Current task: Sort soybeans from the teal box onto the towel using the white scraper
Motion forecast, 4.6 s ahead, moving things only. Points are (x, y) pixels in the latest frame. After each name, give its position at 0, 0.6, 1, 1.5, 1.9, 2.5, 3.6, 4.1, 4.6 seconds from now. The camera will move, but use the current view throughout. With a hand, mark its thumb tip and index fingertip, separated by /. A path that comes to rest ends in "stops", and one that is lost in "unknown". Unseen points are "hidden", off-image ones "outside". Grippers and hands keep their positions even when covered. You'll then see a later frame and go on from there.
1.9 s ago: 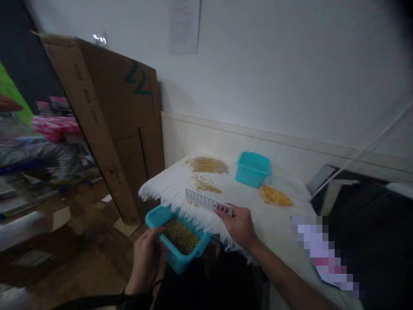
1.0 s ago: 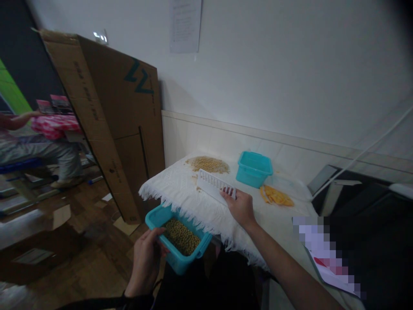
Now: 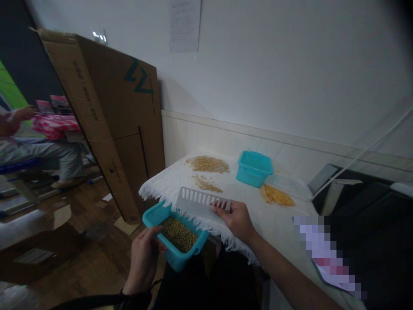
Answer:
teal box of soybeans: (176, 235) (179, 238) (179, 238) (180, 239) (184, 244) (189, 246) stops
white slotted scraper: (203, 205) (244, 193) (242, 195) (239, 196) (240, 199) (244, 197) (237, 197) (235, 195) (229, 200)
left hand: (163, 226)/(161, 235) (166, 228)/(164, 238) (166, 228)/(164, 236) (165, 227)/(163, 238) (166, 231)/(165, 241) (172, 233)/(170, 244) (172, 232)/(171, 242) stops
right hand: (213, 206)/(211, 208) (251, 193)/(253, 200) (249, 196)/(250, 199) (246, 198)/(248, 203) (246, 199)/(248, 203) (252, 197)/(253, 201) (245, 201)/(245, 205) (243, 200)/(243, 204) (238, 205)/(237, 209)

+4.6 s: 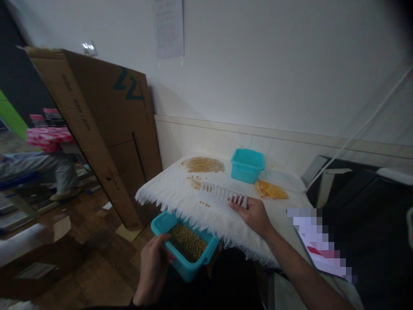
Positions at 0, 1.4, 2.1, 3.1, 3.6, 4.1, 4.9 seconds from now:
white slotted scraper: (222, 199) (232, 191) (224, 193) (214, 199) (226, 189) (222, 188) (218, 188)
right hand: (230, 203)/(231, 207) (238, 193)/(242, 202) (232, 197)/(233, 202) (222, 204)/(222, 209) (232, 192)/(234, 198) (228, 192)/(231, 198) (225, 191)/(227, 198)

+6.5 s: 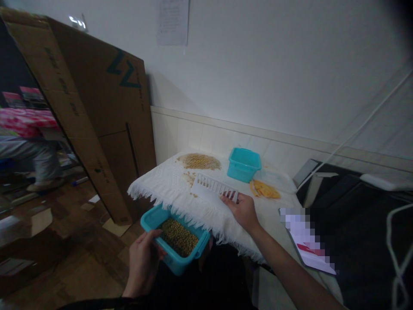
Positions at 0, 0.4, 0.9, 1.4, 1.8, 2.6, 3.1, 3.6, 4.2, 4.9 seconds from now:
teal box of soybeans: (176, 239) (173, 236) (173, 237) (172, 237) (172, 236) (169, 234) (172, 236) stops
white slotted scraper: (215, 192) (203, 204) (212, 183) (212, 185) (207, 186) (194, 203) (230, 184) (226, 187) (226, 189) (224, 191)
right hand: (222, 196)/(222, 201) (213, 205)/(212, 208) (218, 186)/(220, 192) (217, 189)/(219, 196) (213, 189)/(215, 194) (203, 205)/(202, 208) (235, 185)/(237, 192) (233, 190)/(234, 195) (232, 192)/(233, 197) (230, 194)/(232, 200)

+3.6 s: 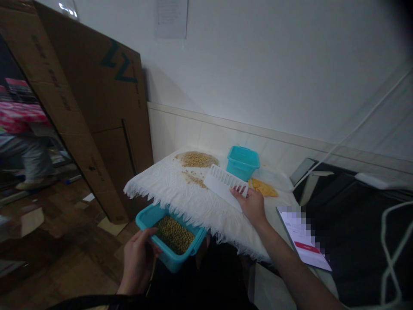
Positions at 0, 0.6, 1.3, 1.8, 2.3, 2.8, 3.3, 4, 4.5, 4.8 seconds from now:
white slotted scraper: (225, 186) (225, 188) (223, 190) (217, 190) (206, 199) (220, 182) (221, 186) (217, 188) (218, 191) (211, 191)
right hand: (232, 189)/(233, 194) (231, 191)/(232, 195) (229, 193)/(231, 199) (222, 195)/(226, 202) (214, 201)/(214, 205) (226, 185)/(227, 187) (227, 188)/(227, 191) (224, 190)/(224, 194) (224, 193)/(225, 196) (217, 193)/(219, 196)

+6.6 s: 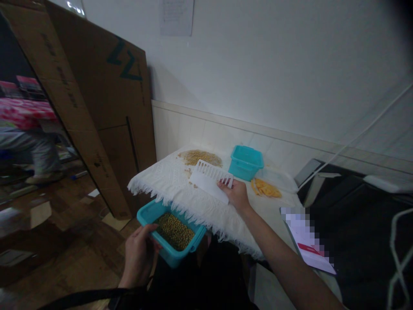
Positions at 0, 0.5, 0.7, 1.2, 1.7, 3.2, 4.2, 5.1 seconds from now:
white slotted scraper: (212, 180) (214, 181) (214, 182) (209, 183) (197, 192) (219, 180) (210, 181) (204, 189)
right hand: (218, 182)/(219, 187) (220, 183)/(221, 186) (220, 184)/(221, 186) (215, 184)/(217, 186) (205, 193)/(207, 194) (225, 180)/(228, 181) (217, 184)/(219, 184) (214, 188)/(214, 187)

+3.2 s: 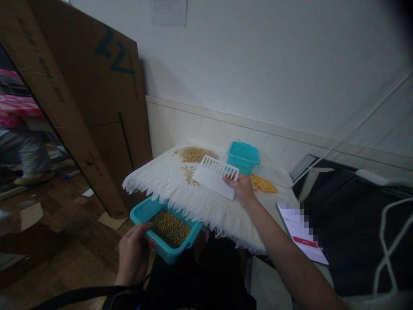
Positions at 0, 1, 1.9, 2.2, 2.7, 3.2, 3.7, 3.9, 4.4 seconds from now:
white slotted scraper: (216, 177) (207, 178) (201, 187) (216, 174) (216, 176) (213, 178) (210, 179) (209, 180) (207, 181)
right hand: (222, 177)/(225, 178) (214, 181)/(216, 181) (210, 185)/(210, 184) (223, 174)/(225, 176) (223, 176)/(225, 178) (220, 177)/(223, 179) (217, 179)/(219, 181) (217, 180)/(218, 181) (214, 181)/(216, 182)

